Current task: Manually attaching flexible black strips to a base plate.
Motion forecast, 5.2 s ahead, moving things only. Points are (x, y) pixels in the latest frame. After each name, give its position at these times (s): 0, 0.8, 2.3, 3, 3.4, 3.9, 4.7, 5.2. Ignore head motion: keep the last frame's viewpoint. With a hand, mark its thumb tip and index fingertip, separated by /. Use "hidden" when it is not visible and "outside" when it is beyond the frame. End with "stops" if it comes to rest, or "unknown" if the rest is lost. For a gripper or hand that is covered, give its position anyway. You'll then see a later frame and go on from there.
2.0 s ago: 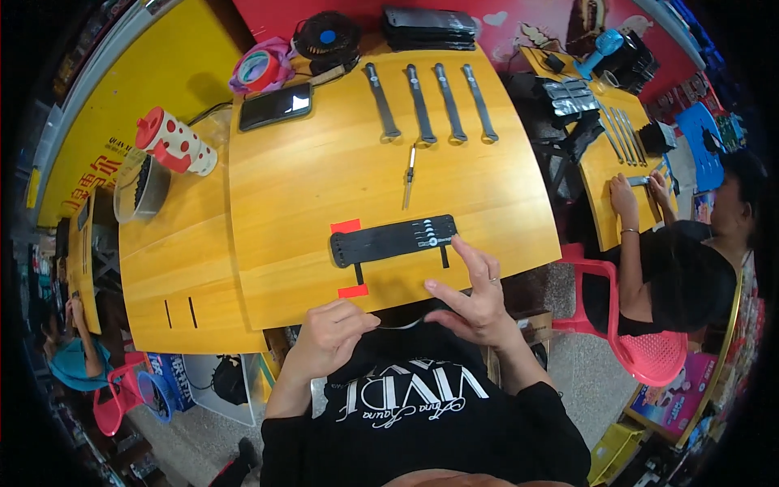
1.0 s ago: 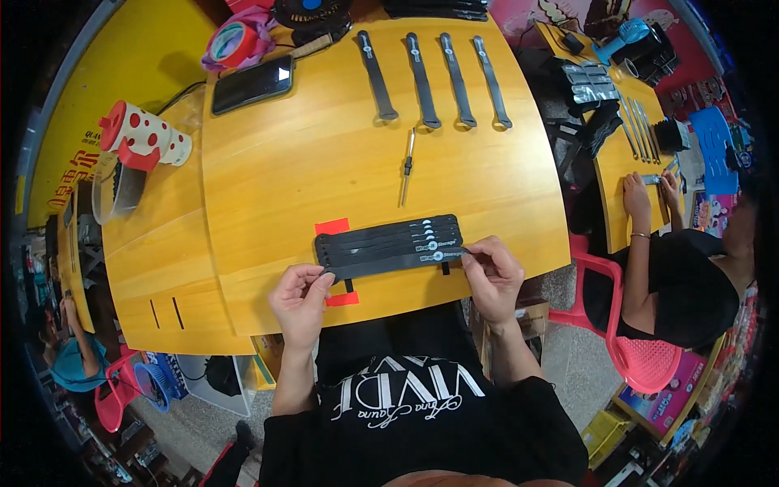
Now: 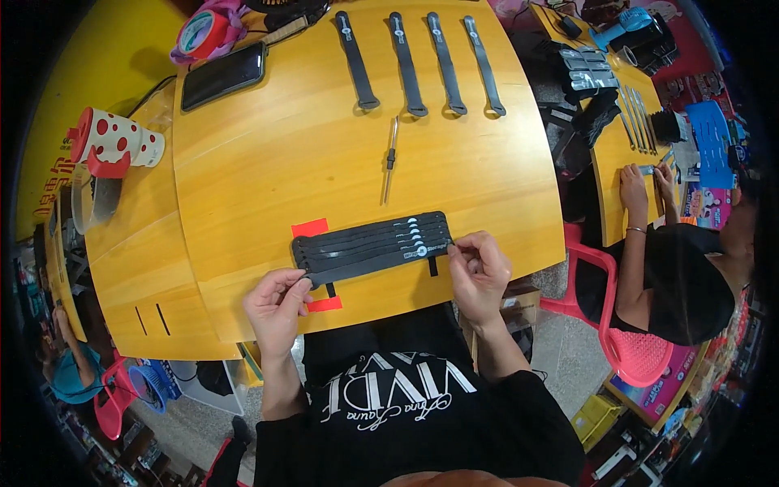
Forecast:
black strap with white logo: (357, 62) (357, 62) (357, 62) (357, 62) (357, 62) (351, 49) (386, 375) (391, 343)
left hand: (305, 282)/(302, 272) (306, 281)/(303, 271) (317, 270)/(308, 272) (301, 291)/(289, 271) (344, 301)/(311, 257) (293, 317)/(276, 305) (366, 374)/(360, 378) (346, 346)/(349, 346)
right hand: (456, 248)/(461, 249) (455, 246)/(459, 246) (461, 244)/(461, 244) (454, 251)/(458, 243) (420, 283)/(441, 238) (373, 96)/(371, 84) (395, 360)/(385, 343) (462, 313)/(464, 308)

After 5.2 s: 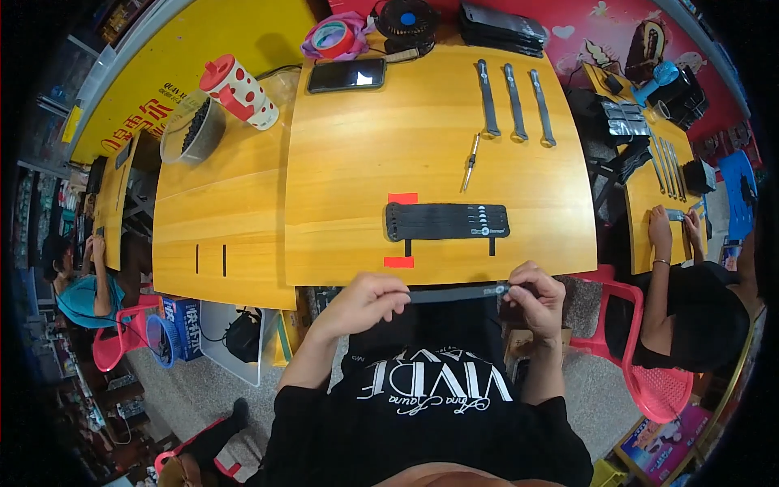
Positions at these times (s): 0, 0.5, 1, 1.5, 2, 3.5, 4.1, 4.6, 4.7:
black strap with white logo: (453, 292) (454, 247) (451, 237) (450, 236) (451, 235) (447, 235) stops
left hand: (407, 303)/(408, 306) (391, 252)/(397, 252) (384, 248)/(389, 249) (380, 249)/(385, 250) (383, 249)/(388, 249) (392, 242)/(387, 251) (391, 239)/(377, 252) (425, 281)/(406, 232) (420, 285)/(396, 230)
right hand: (509, 291)/(512, 284) (517, 256)/(515, 247) (512, 246)/(514, 245) (509, 245)/(515, 244) (511, 241)/(516, 242) (514, 242)/(519, 242) (513, 242)/(518, 245) (485, 257)/(498, 231) (473, 264)/(496, 231)

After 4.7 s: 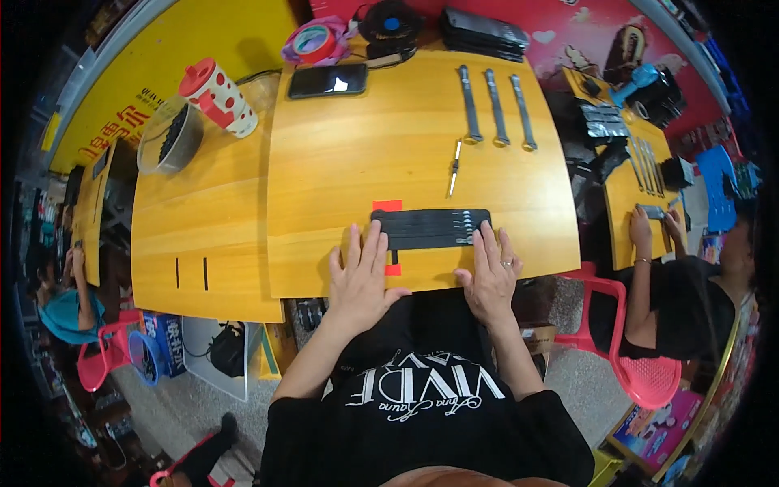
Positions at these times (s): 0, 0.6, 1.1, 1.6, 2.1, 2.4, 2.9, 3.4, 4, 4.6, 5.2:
black strap with white logo: (469, 105) (469, 99) (455, 118) (450, 309) (440, 262) (436, 251) stops
left hand: (407, 290)/(381, 236) (369, 276)/(354, 249) (368, 283)/(363, 269) (407, 314)/(409, 310) (387, 265)/(390, 264) (380, 258)/(382, 258) (376, 260)/(378, 260) (376, 260)/(378, 260) (383, 259)/(379, 263) (383, 252)/(373, 262) (392, 271)/(371, 242)
right hand: (459, 268)/(481, 235) (479, 142)/(491, 143) (440, 149)/(436, 146) (470, 297)/(471, 297) (491, 264)/(494, 256) (492, 251)/(496, 245) (494, 251)/(497, 248) (493, 248)/(495, 248) (498, 247)/(500, 246) (496, 246)/(498, 246) (471, 258)/(480, 234)

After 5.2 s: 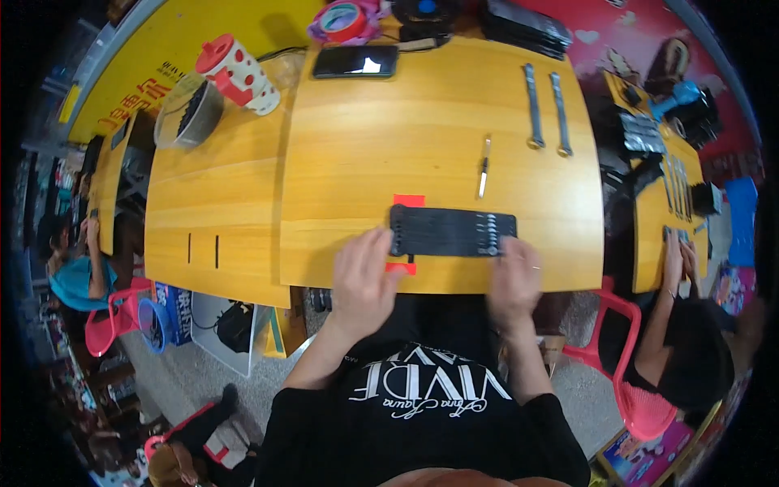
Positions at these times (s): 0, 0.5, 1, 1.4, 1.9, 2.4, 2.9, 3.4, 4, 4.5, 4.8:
black strap with white logo: (533, 106) (533, 106) (533, 106) (525, 101) (521, 98) (497, 77) (432, 321) (453, 279) (455, 257) stops
left hand: (402, 272)/(381, 240) (411, 288)/(390, 233) (366, 296)/(362, 281) (402, 303)/(400, 293) (383, 281)/(382, 273) (374, 278)/(372, 267) (401, 305)/(409, 299) (394, 273)/(395, 267) (386, 262)/(388, 259) stops
right hand: (486, 263)/(498, 240) (523, 253)/(543, 233) (533, 136)/(532, 133) (517, 116)/(509, 101) (498, 106)/(490, 99) (486, 92)/(482, 86) (470, 309)/(469, 302) (512, 274)/(512, 267) (513, 259)/(517, 260) stops

